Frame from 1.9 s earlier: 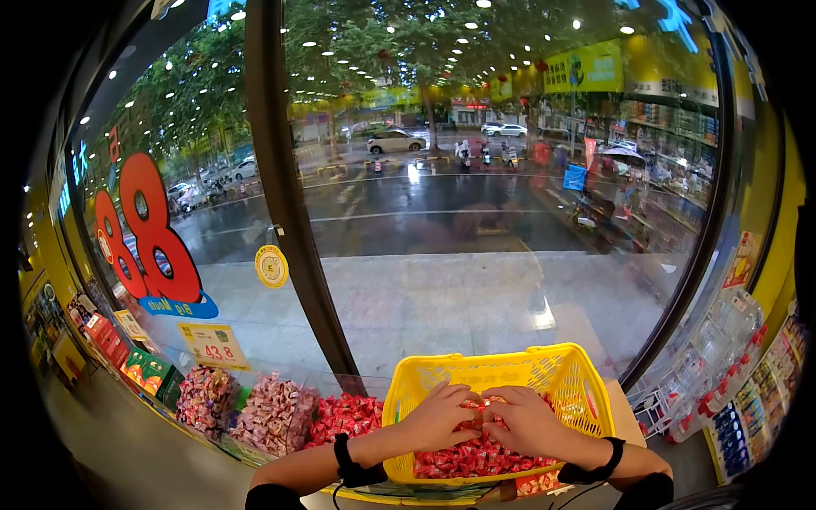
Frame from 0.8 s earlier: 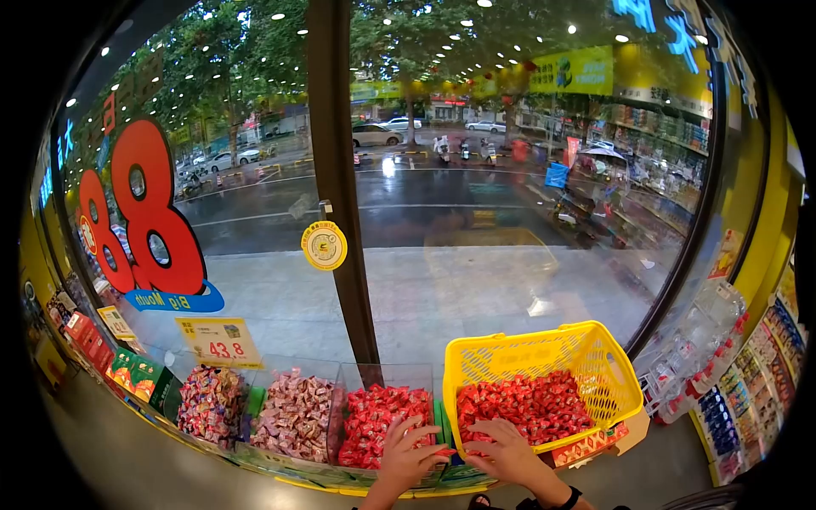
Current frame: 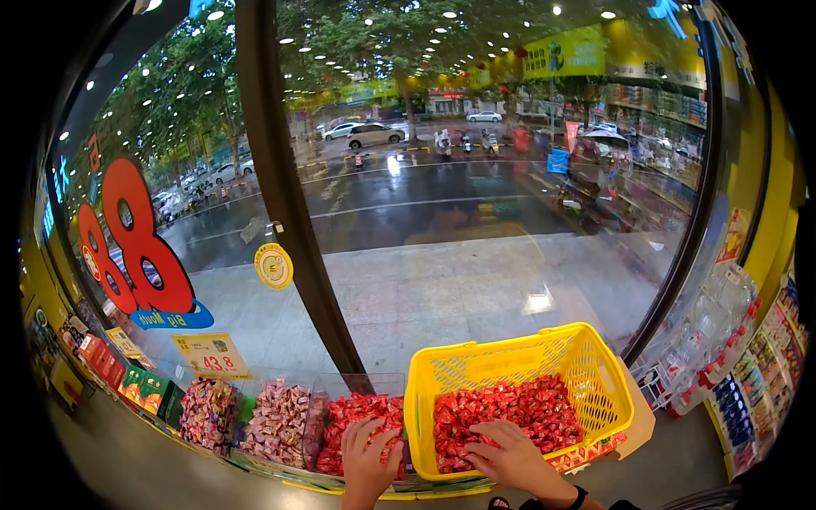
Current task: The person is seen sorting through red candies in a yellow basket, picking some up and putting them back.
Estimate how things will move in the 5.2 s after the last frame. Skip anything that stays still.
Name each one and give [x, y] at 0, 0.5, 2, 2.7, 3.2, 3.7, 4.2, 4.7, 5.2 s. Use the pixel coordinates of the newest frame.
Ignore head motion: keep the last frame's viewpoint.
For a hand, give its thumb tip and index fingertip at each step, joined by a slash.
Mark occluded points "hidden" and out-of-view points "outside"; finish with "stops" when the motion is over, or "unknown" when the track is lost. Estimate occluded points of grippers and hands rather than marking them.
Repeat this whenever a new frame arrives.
red wrapped candy: hidden hidden [529, 397] [541, 427] [501, 442] [352, 434] hidden hidden hidden
left hand: [401, 446]/[395, 434] [530, 403]/[530, 378] [530, 422]/[526, 413] [526, 449]/[536, 434] [488, 453]/[490, 443] [371, 444]/[362, 440] [407, 438]/[406, 427] [522, 434]/[524, 420] [522, 404]/[528, 383]
right hand: [471, 460]/[469, 448] [559, 420]/[552, 410] [547, 421]/[543, 409] [551, 441]/[547, 427] [512, 452]/[509, 439] [474, 442]/[475, 433] [476, 442]/[476, 434] [551, 428]/[553, 417] [535, 401]/[534, 393]

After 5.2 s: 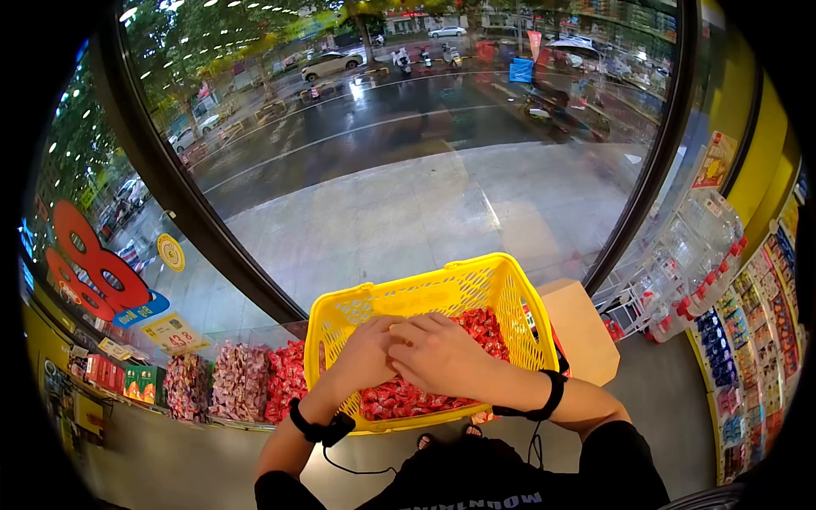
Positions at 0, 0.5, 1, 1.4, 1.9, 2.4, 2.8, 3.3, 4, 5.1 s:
red wrapped candy: hidden hidden hidden [415, 348] [434, 368] [433, 386] [409, 401] [323, 422] [290, 394] hidden
left hand: [405, 359]/[411, 336] [417, 382]/[418, 368] [418, 378]/[416, 368] [428, 378]/[420, 367] [427, 401]/[428, 375] [427, 403]/[427, 387] [405, 418]/[404, 401] [323, 433]/[319, 417] [308, 402]/[300, 405] [311, 395]/[308, 373]
right hand: [398, 365]/[399, 355] [439, 369]/[441, 361] [444, 372]/[442, 361] [423, 359]/[426, 346] [440, 391]/[432, 373] [440, 398]/[435, 384] [418, 415]/[413, 404] [328, 430]/[322, 419] [327, 412]/[326, 405] [337, 412]/[340, 390]

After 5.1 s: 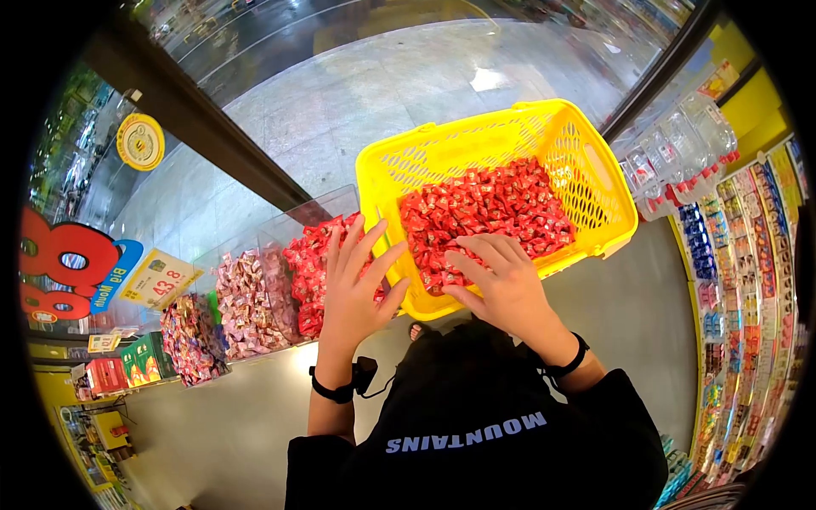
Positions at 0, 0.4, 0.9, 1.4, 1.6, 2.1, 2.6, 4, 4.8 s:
red wrapped candy: hidden hidden hidden hidden [483, 207] [479, 252] [342, 284] hidden hidden
left hand: [399, 277]/[400, 244] [495, 221]/[513, 187] [481, 215]/[476, 199] [485, 235]/[478, 219] [482, 229]/[473, 207] [473, 267]/[464, 244] [345, 288]/[334, 283] [467, 229]/[474, 204] [516, 212]/[511, 199]
right hand: [449, 288]/[453, 254] [548, 224]/[551, 205] [500, 200]/[502, 192] [501, 232]/[490, 216] [497, 218]/[491, 202] [490, 256]/[490, 238] [437, 286]/[435, 270] [549, 243]/[549, 225] [586, 218]/[587, 205]

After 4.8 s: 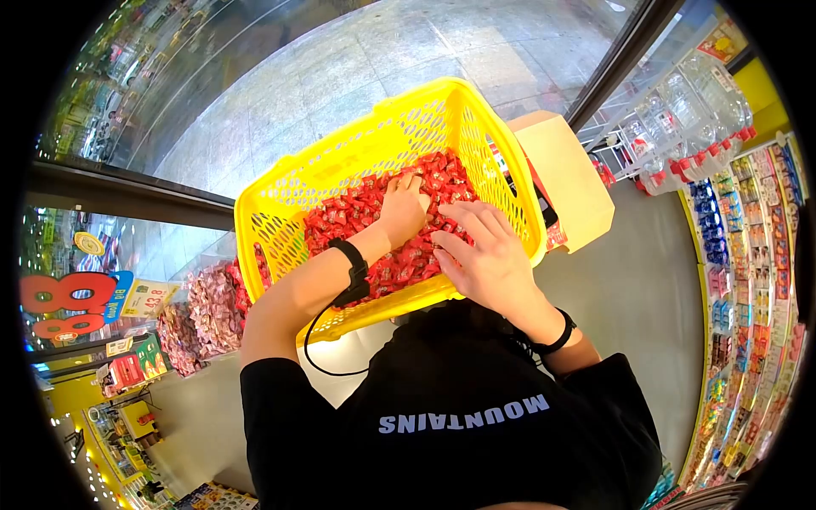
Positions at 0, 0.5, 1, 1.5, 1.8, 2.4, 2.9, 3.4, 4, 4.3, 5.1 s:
red wrapped candy: [421, 198] [422, 208] [318, 302] [267, 321] [223, 302] hidden hidden hidden hidden hidden hidden
red wrapped candy: hidden hidden hidden hidden hidden hidden hidden hidden hidden [404, 204] [376, 273]
left hand: [427, 217]/[422, 201] [420, 227]/[417, 220] [308, 311]/[303, 304] [273, 332]/[260, 321] [233, 305]/[224, 303] [282, 294]/[261, 275] [237, 288]/[213, 271] [336, 239]/[331, 194] [412, 227]/[411, 218] [408, 221]/[406, 218] [364, 287]/[361, 268]
right hand: [444, 251]/[441, 236] [440, 252]/[440, 231] [329, 309]/[318, 292] [277, 327]/[266, 318] [271, 321]/[261, 309] [278, 329]/[270, 318] [347, 290]/[338, 276] [413, 247]/[411, 233] [413, 263]/[409, 248] [413, 263]/[412, 247] [386, 279]/[377, 265]

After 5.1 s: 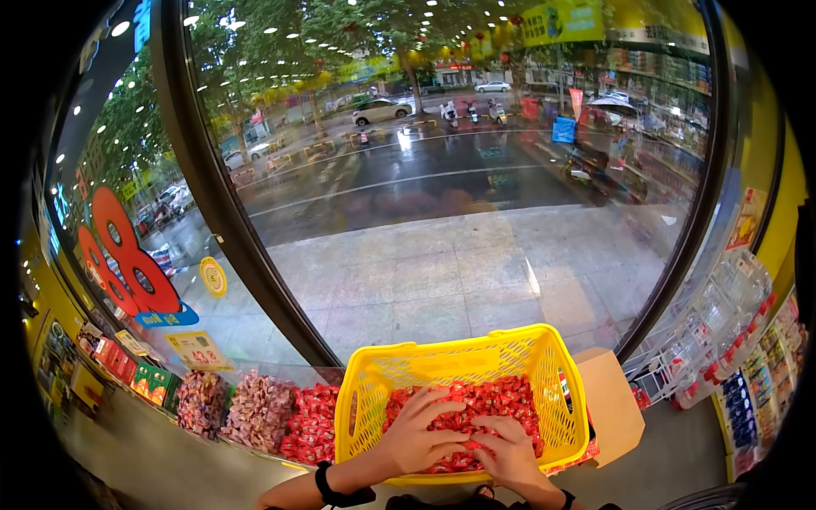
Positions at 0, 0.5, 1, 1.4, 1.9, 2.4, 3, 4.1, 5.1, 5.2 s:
red wrapped candy: [471, 444] [346, 429] [315, 423] hidden hidden hidden hidden hidden hidden hidden
red wrapped candy: hidden hidden hidden hidden hidden [476, 420] [493, 410] [355, 458] [308, 435] [309, 436]
left hand: [461, 450]/[466, 437] [344, 436]/[337, 429] [330, 437]/[322, 431] [341, 431]/[337, 414] [458, 406]/[462, 386] [474, 436]/[478, 422] [493, 420]/[489, 413] [350, 464]/[349, 452] [316, 441]/[309, 432] [315, 440]/[308, 431]
right hand: [472, 451]/[471, 439] [386, 456]/[384, 444] [393, 452]/[391, 442] [389, 454]/[389, 441] [500, 444]/[502, 432] [502, 447]/[504, 436] [503, 441]/[513, 427] [360, 464]/[359, 454] [383, 426]/[384, 408] [390, 424]/[391, 404]

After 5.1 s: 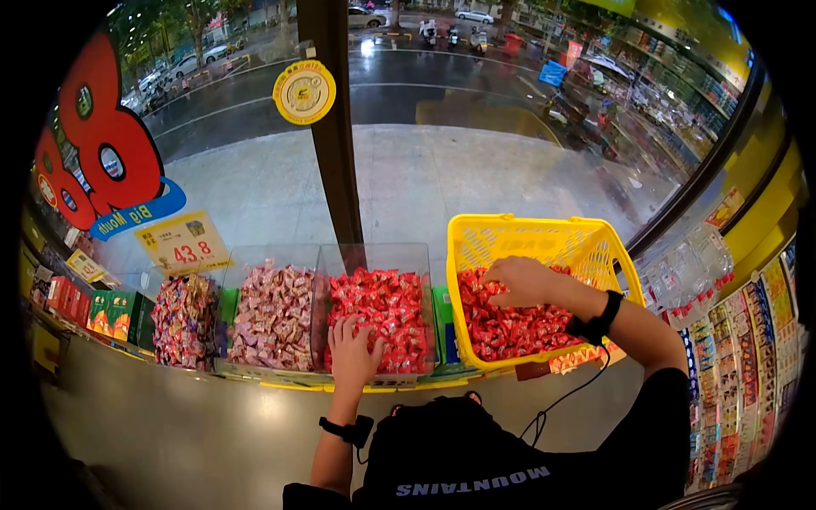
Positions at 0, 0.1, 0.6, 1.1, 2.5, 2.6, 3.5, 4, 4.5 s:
red wrapped candy: [369, 335] [370, 336] [369, 337] [381, 335] [397, 333] [404, 325] hidden hidden hidden
left hand: [380, 341]/[370, 331] [378, 340]/[368, 330] [376, 337]/[367, 328] [389, 340]/[383, 321] [406, 340]/[394, 336] [411, 330]/[399, 326] [406, 338]/[402, 328] [402, 341]/[400, 332] [420, 336]/[418, 322]
right hand: [492, 304]/[485, 284] [482, 306]/[474, 284] [473, 310]/[477, 302] [495, 317]/[499, 309] [458, 369]/[449, 352] [459, 369]/[451, 353] [533, 291]/[527, 281] [509, 312]/[513, 304] [522, 313]/[521, 306]

